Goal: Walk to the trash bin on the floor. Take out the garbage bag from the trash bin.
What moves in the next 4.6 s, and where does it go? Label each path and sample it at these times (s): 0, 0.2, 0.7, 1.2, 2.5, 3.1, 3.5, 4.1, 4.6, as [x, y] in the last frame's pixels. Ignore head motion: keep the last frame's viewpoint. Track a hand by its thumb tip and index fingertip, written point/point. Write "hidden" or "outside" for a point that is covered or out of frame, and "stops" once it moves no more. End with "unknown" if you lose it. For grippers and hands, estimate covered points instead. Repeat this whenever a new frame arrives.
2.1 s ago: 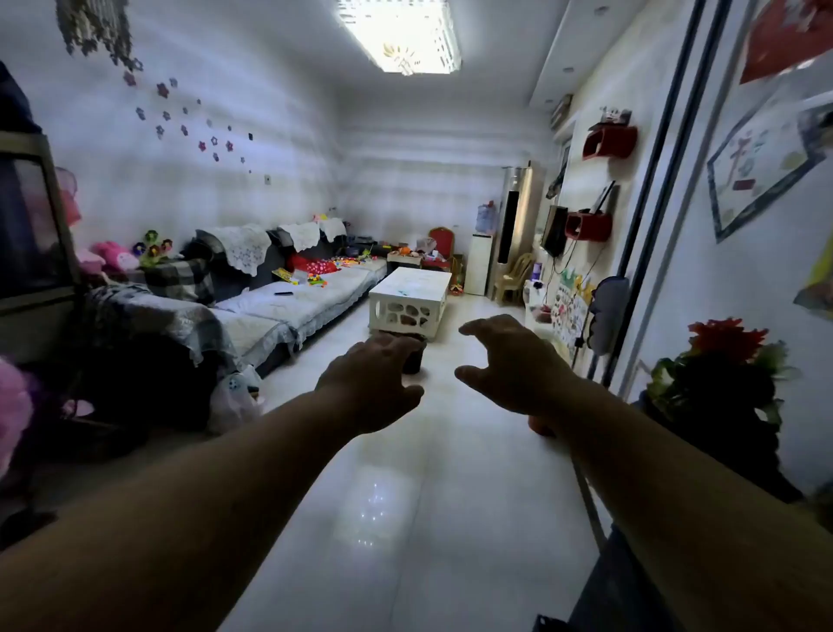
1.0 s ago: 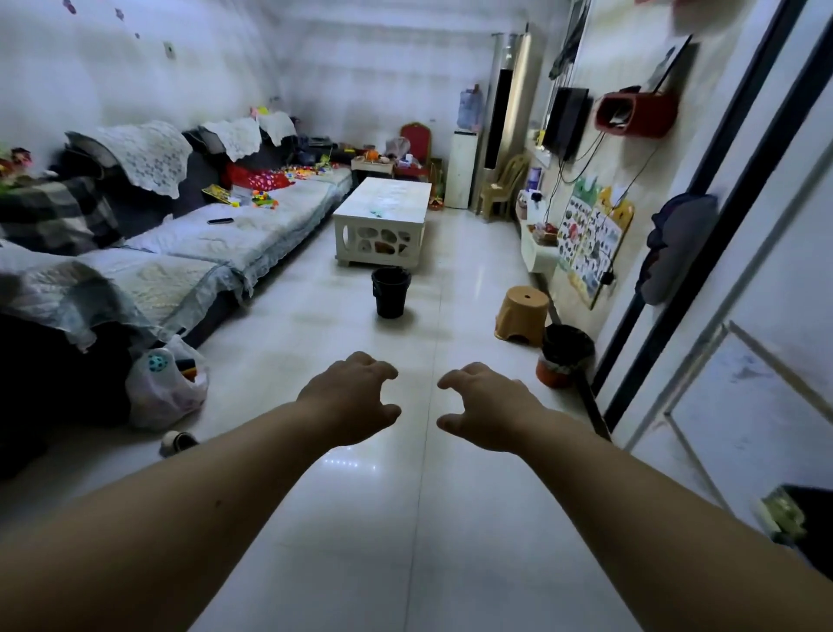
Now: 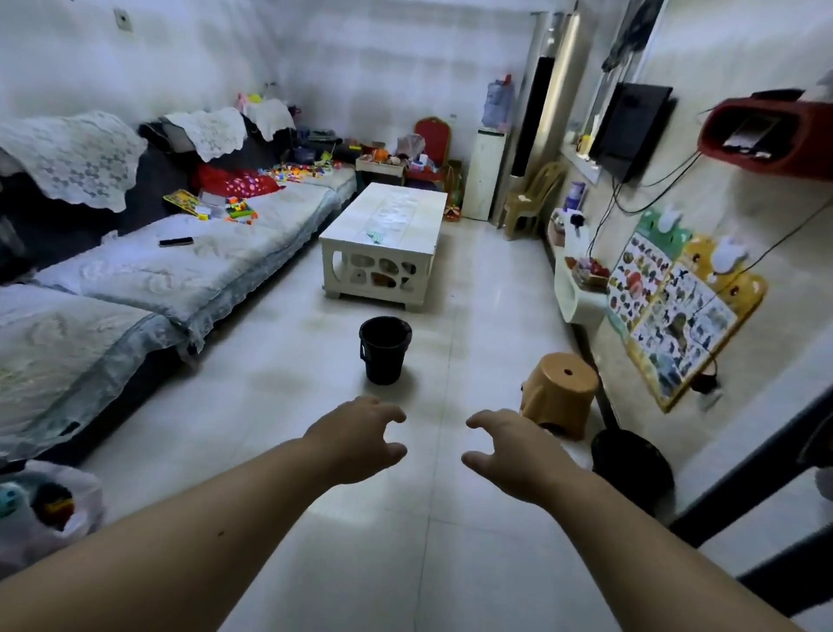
black garbage bag: [384, 347] [384, 347] [384, 347] [384, 347] [384, 347] [390, 348] [390, 343] [392, 330] [390, 334]
left hand: [404, 443]/[405, 410] [435, 368]/[432, 349] [461, 276]/[454, 270] [429, 235]/[423, 234] [393, 299]/[381, 303] [362, 343]/[370, 348] [369, 345]/[372, 347] [371, 327]/[375, 327] [374, 316]/[379, 315]
right hand: [462, 452]/[466, 419] [475, 366]/[477, 347] [482, 268]/[476, 260] [454, 233]/[452, 231] [407, 292]/[403, 294] [400, 324]/[398, 332] [403, 320]/[408, 320] [402, 310]/[406, 311] [401, 321]/[403, 322]

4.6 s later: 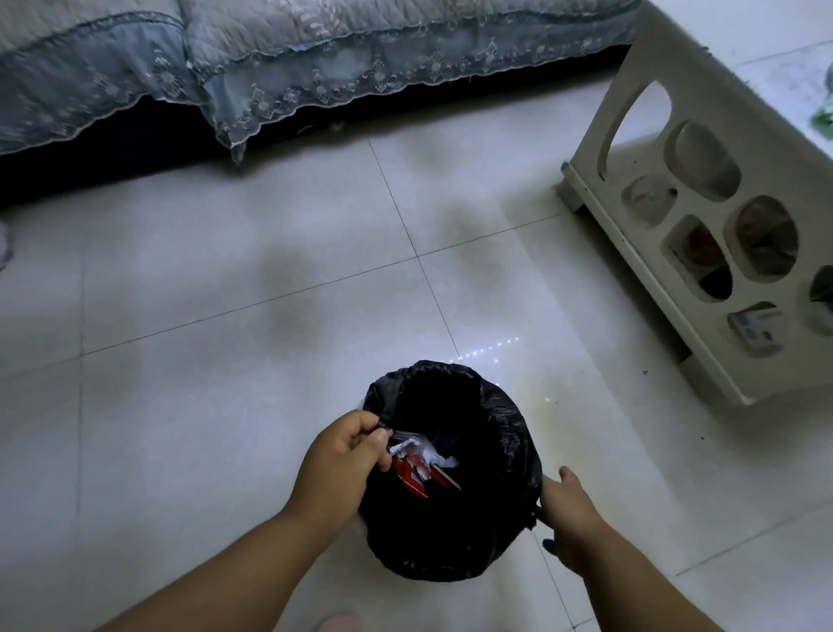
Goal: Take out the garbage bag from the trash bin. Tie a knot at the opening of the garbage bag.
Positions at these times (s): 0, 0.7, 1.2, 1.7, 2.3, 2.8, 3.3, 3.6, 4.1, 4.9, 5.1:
black garbage bag: [446, 472] [476, 471] [627, 478] hidden hidden hidden hidden hidden hidden hidden hidden
left hand: [380, 427]/[388, 445] [396, 418]/[407, 442] [435, 330]/[430, 359] unknown
right hand: [522, 473]/[546, 463] [564, 488]/[577, 518] outside unknown

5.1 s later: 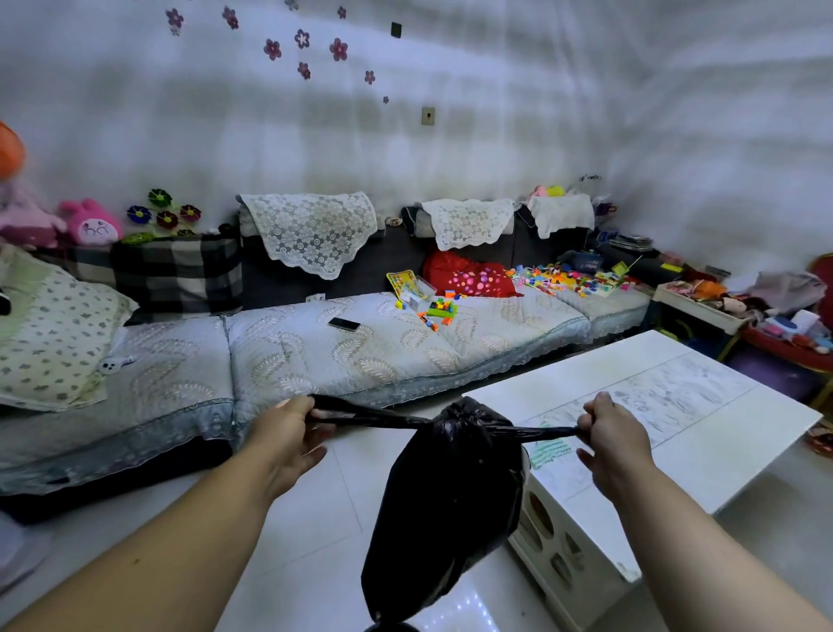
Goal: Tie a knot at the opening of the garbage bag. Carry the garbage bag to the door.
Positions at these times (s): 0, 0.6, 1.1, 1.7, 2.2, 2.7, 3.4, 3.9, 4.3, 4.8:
black garbage bag: [445, 502] [411, 529] [441, 563] [444, 558] outside outside outside hidden hidden outside
left hand: [316, 402]/[317, 408] [465, 443]/[467, 425] [435, 420]/[447, 428] [421, 456]/[428, 451] [163, 549]/[174, 540] outside unknown
right hand: [598, 394]/[578, 407] [451, 428]/[432, 424] [462, 412]/[486, 415] [429, 461]/[428, 418] [193, 539]/[214, 549] outside outside unknown

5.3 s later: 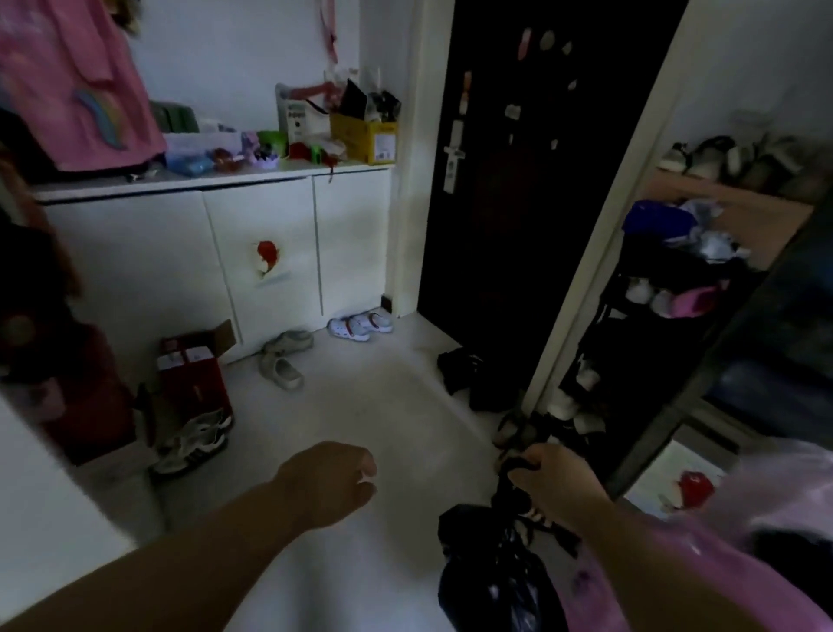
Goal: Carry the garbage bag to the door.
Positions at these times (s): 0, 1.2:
black garbage bag: [497, 573] [485, 278]
left hand: [376, 483]/[374, 465] [450, 243]/[449, 246]
right hand: [512, 470]/[528, 484] [497, 252]/[502, 257]

